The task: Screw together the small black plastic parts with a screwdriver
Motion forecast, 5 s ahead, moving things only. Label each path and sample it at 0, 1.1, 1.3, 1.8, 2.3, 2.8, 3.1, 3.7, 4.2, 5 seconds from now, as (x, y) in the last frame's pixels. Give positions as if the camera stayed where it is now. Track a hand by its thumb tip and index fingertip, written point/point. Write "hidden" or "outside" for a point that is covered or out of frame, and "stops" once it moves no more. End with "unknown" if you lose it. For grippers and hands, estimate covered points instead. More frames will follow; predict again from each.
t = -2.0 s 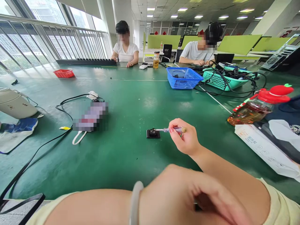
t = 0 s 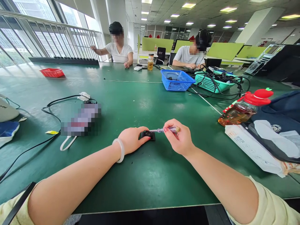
smartphone with purple screen: (84, 117) (91, 114) (91, 114) (88, 112) (85, 115) (87, 115) (90, 115) (91, 116) (91, 115) (81, 114)
left hand: (149, 136)/(147, 133) (101, 115)/(89, 105) (96, 117)/(88, 106) (95, 117)/(83, 104) (98, 118)/(79, 104) (100, 117)/(78, 103) (102, 117)/(86, 102) (100, 117)/(85, 103) (98, 118)/(81, 103) (93, 112)/(72, 99)

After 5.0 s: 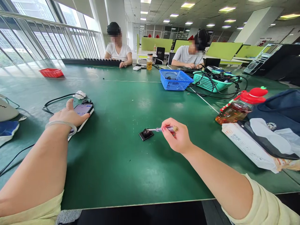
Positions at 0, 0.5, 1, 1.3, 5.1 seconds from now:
clear-handled screwdriver: (162, 129) (164, 130) (170, 125) (168, 125) (154, 132)
left hand: (92, 112)/(71, 99) (151, 140)/(148, 128) (147, 135)/(149, 130) (147, 135)/(149, 130) (149, 132)/(152, 133)
right hand: (164, 128)/(164, 133) (164, 127)/(165, 132) (170, 120)/(170, 127) (168, 119)/(169, 126) unknown

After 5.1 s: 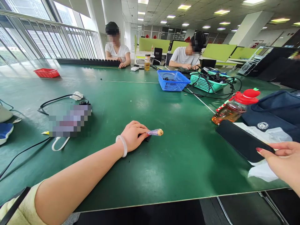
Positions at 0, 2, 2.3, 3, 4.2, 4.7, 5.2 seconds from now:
clear-handled screwdriver: (152, 133) (152, 135) (152, 133) (152, 123) (162, 121) stops

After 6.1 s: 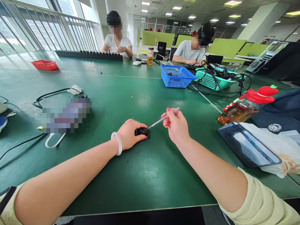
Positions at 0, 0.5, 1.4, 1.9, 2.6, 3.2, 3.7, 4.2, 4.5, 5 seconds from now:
clear-handled screwdriver: (164, 118) (161, 119) (164, 118) (164, 119) (164, 118) (163, 118) (163, 118) (161, 118) (161, 118) (161, 128)
left hand: (146, 136)/(147, 129) (146, 136)/(147, 121) (146, 136)/(147, 128) stops
right hand: (167, 105)/(169, 112) (166, 109)/(167, 114) (167, 105)/(169, 113) (169, 107)/(171, 113) (168, 106)/(171, 106) (168, 110)/(170, 107) (169, 110)/(171, 107) (164, 111)/(167, 110) (165, 108)/(168, 110) (157, 125)/(163, 124)

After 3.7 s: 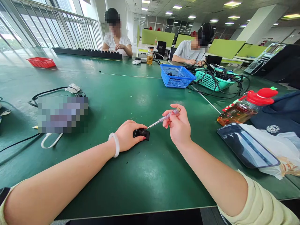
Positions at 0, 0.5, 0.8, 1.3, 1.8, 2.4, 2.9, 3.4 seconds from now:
clear-handled screwdriver: (164, 119) (161, 119) (162, 118) (162, 129) (142, 145) (163, 128) (167, 128) (167, 128)
small black insert component: (142, 131) (142, 131) (142, 131) (142, 132) (143, 131) (150, 126) (157, 124) (157, 124)
left hand: (145, 137)/(147, 129) (145, 137)/(146, 129) (145, 137)/(146, 128) (145, 137)/(147, 129) (143, 137)/(147, 129) (144, 136)/(145, 119) (141, 129)/(140, 118) (81, 92)/(81, 93)
right hand: (169, 111)/(171, 108) (165, 112)/(167, 111) (166, 108)/(169, 111) (157, 127)/(164, 125) (132, 166)/(137, 168) (158, 127)/(160, 131) (164, 124)/(165, 127) (163, 124)/(165, 126)

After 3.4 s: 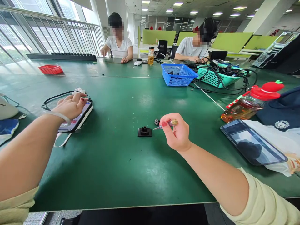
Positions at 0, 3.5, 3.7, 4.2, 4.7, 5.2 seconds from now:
left hand: (86, 95)/(86, 96) (82, 110)/(61, 98) (81, 111)/(61, 98) unknown

